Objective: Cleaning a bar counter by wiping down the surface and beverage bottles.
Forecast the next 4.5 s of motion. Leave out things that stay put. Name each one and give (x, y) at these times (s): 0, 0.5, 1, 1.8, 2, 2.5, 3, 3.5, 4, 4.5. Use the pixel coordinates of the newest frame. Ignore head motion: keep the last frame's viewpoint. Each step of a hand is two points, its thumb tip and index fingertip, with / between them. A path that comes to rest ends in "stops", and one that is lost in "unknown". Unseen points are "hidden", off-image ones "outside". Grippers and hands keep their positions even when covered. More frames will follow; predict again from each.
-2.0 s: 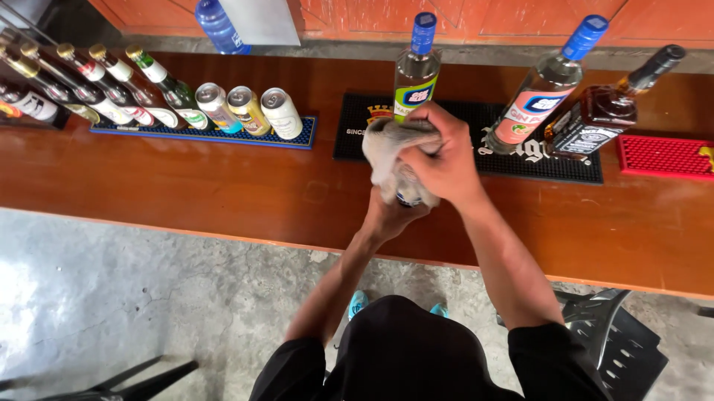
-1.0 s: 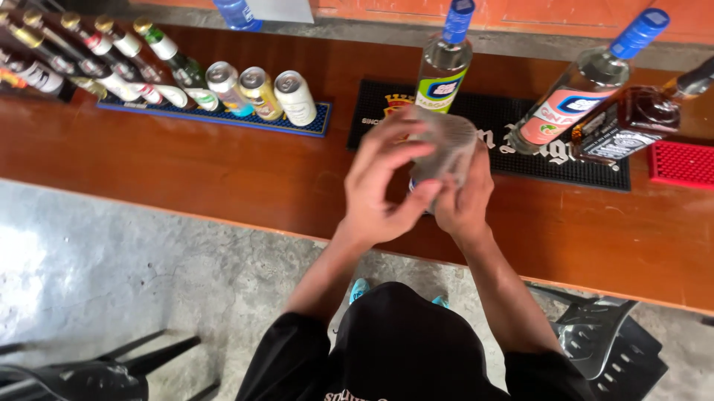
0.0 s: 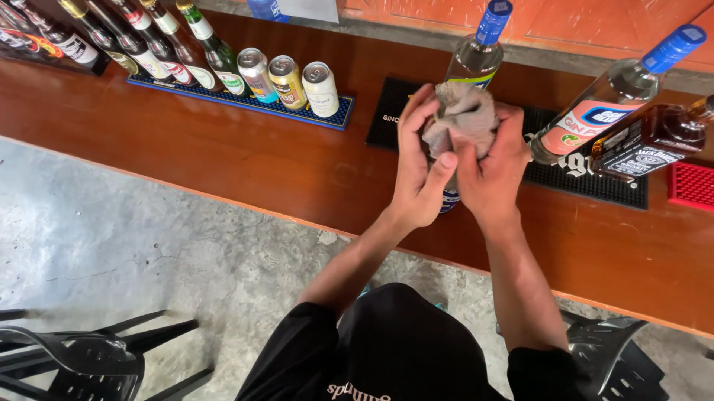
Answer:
grey cleaning cloth: (462, 119) (481, 120) (475, 144) (493, 159) (469, 171) (427, 189) (444, 192) (416, 186) (452, 191) (457, 187)
blue-label gin bottle: (453, 178) (451, 171) (447, 174) (462, 155) (447, 163) (404, 179) (409, 173) (411, 187) (405, 174) (413, 188)
left hand: (450, 154)/(431, 104) (444, 155)/(430, 113) (456, 160)/(444, 110) (513, 122)/(504, 127) (483, 117)/(463, 138) (365, 132)/(362, 163) (349, 138)/(368, 144) (370, 152)/(353, 173) (328, 133)/(337, 151) (353, 175)/(345, 199)
right hand: (465, 132)/(483, 107) (490, 115)/(479, 119) (443, 161)/(497, 130) (441, 183)/(459, 150) (419, 192)/(461, 141) (396, 215)/(425, 158) (419, 214)/(442, 170) (401, 212)/(423, 167) (435, 211)/(450, 167) (439, 201)/(459, 169)

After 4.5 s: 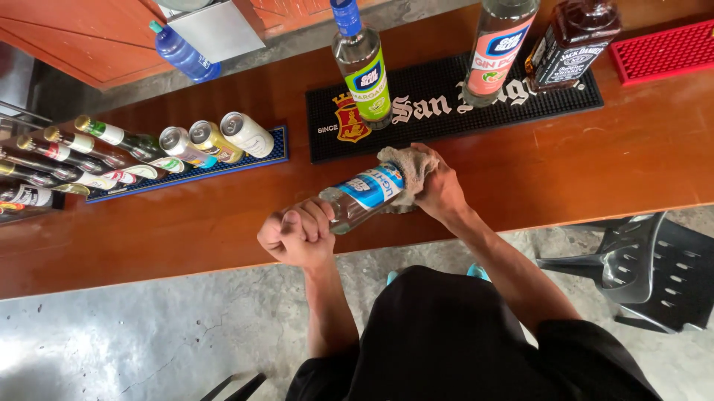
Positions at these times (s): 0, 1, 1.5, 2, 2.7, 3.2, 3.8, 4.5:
grey cleaning cloth: (411, 173) (427, 189) (425, 185) (438, 168) (471, 130) (369, 125) (409, 122) (426, 173)
blue-label gin bottle: (363, 195) (365, 205) (381, 186) (377, 163) (387, 155) (386, 160) (385, 141) (385, 143)
left hand: (287, 213)/(292, 237) (299, 227)/(293, 248) (346, 167)/(335, 200) (378, 106)/(355, 136) (412, 160)/(375, 94) (414, 171)/(402, 148) (405, 185)/(380, 125) (422, 153)/(366, 117)
right hand: (401, 192)/(404, 157) (422, 162)/(391, 171) (414, 175)/(412, 155) (451, 152)/(437, 151) (469, 171)/(474, 119) (351, 106)/(358, 105) (400, 130)/(392, 113) (394, 184)/(401, 149)

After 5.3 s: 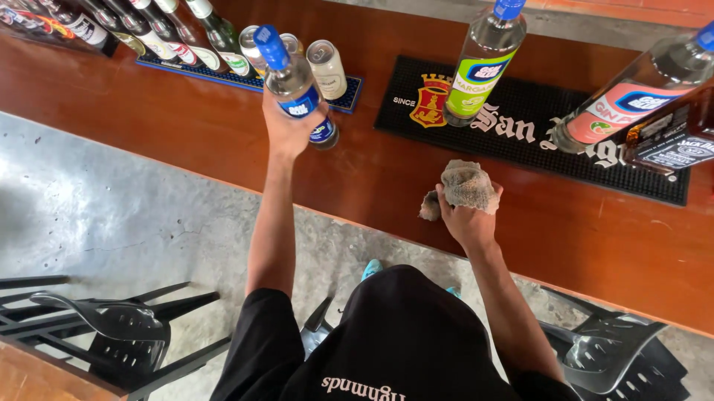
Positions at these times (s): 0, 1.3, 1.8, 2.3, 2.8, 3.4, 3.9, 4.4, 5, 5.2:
grey cleaning cloth: (465, 188) (505, 192) (511, 152) (507, 142) (513, 124) (529, 154) (595, 164) (499, 180) (473, 172) (461, 181)
green-label margarita bottle: (481, 67) (474, 80) (497, 148) (496, 158) (489, 157) (495, 166) (547, 200) (507, 166) (483, 174) (468, 170)
left hand: (327, 106)/(299, 72) (489, 103)/(466, 70) (486, 187)/(483, 141) (500, 201)/(505, 153) (501, 189)/(491, 134) (489, 204)/(485, 148) (434, 211)/(424, 137) (457, 173)/(451, 133) (498, 105)/(459, 144) (446, 106)/(416, 135)
right hand: (439, 186)/(448, 178) (468, 182)/(482, 175) (486, 116)/(504, 113) (509, 89)/(522, 88) (557, 118)/(567, 121) (500, 120)/(514, 130) (493, 139)/(539, 147) (444, 158)/(491, 121) (423, 173)/(463, 136) (408, 184)/(447, 136)

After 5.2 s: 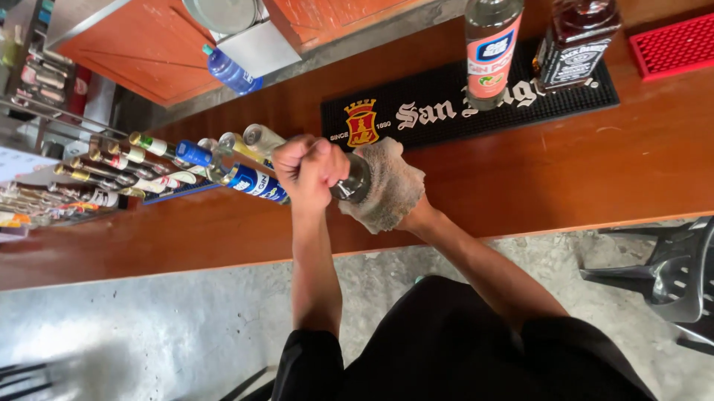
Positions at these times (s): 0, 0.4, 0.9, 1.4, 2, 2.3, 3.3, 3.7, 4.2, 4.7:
grey cleaning cloth: (386, 186) (408, 199) (356, 200) (414, 192) (363, 210) (402, 202) (422, 194) (423, 194) (424, 198) (386, 204)
green-label margarita bottle: (357, 178) (348, 195) (366, 199) (359, 197) (372, 211) (361, 212) (385, 202) (412, 173) (403, 161) (318, 175)
left hand: (322, 141)/(319, 170) (261, 180)/(280, 185) (290, 192)/(289, 212) (291, 202)/(293, 207) (307, 207)/(302, 228) (313, 218)/(300, 232) (353, 207)/(325, 215) (423, 145)/(389, 148) (438, 122)/(416, 125) (310, 108)/(301, 133)
right hand: (346, 207)/(357, 158) (377, 213)/(387, 185) (331, 228)/(329, 186) (386, 214)/(385, 182) (338, 244)/(332, 194) (374, 228)/(371, 188) (390, 221)/(395, 174) (380, 200)/(403, 150) (385, 205)/(413, 166) (359, 202)/(374, 208)

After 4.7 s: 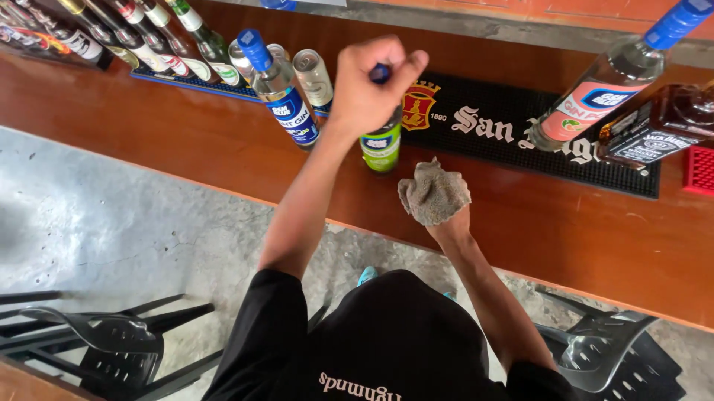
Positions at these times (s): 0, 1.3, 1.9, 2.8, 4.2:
grey cleaning cloth: (434, 193) (426, 190) (431, 187) (486, 232) (621, 194)
green-label margarita bottle: (380, 131) (341, 114) stops
pink-label gin bottle: (602, 95) (602, 95) (602, 95) (602, 95) (536, 179)
left hand: (420, 54)/(392, 77) (288, 112)/(242, 98) (314, 138)/(265, 114) (400, 179)/(368, 155) (521, 192)/(509, 164)
right hand: (406, 178)/(421, 191) (399, 176)/(414, 189) (403, 174)/(419, 187) (468, 230)/(484, 211) (593, 181)/(627, 137)

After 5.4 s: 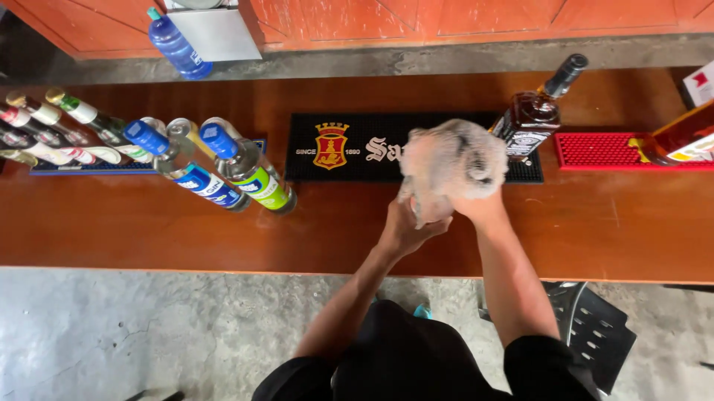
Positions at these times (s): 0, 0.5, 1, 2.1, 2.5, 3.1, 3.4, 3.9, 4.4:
grey cleaning cloth: (452, 167) (471, 171) (463, 167) (467, 201) (436, 221) (423, 223) (420, 222) (389, 212) (427, 204)
pink-label gin bottle: (433, 195) (451, 183) (443, 192) (455, 179) (421, 196) (377, 206) (361, 219) (385, 216) (387, 202)
left hand: (449, 219)/(434, 181) (456, 224)/(443, 176) (448, 225)/(444, 185) (499, 140)/(483, 133) (438, 146)/(415, 168) (353, 187)/(341, 195) (299, 202)/(305, 226) (361, 219)/(337, 235) (356, 193)/(342, 208)
right hand: (431, 163)/(436, 144) (429, 145)/(451, 133) (432, 159)/(463, 129) (414, 211)/(429, 170) (404, 227)/(413, 204) (398, 235)/(408, 199) (396, 228)/(407, 202) (353, 251)/(356, 194) (394, 229)/(403, 194)

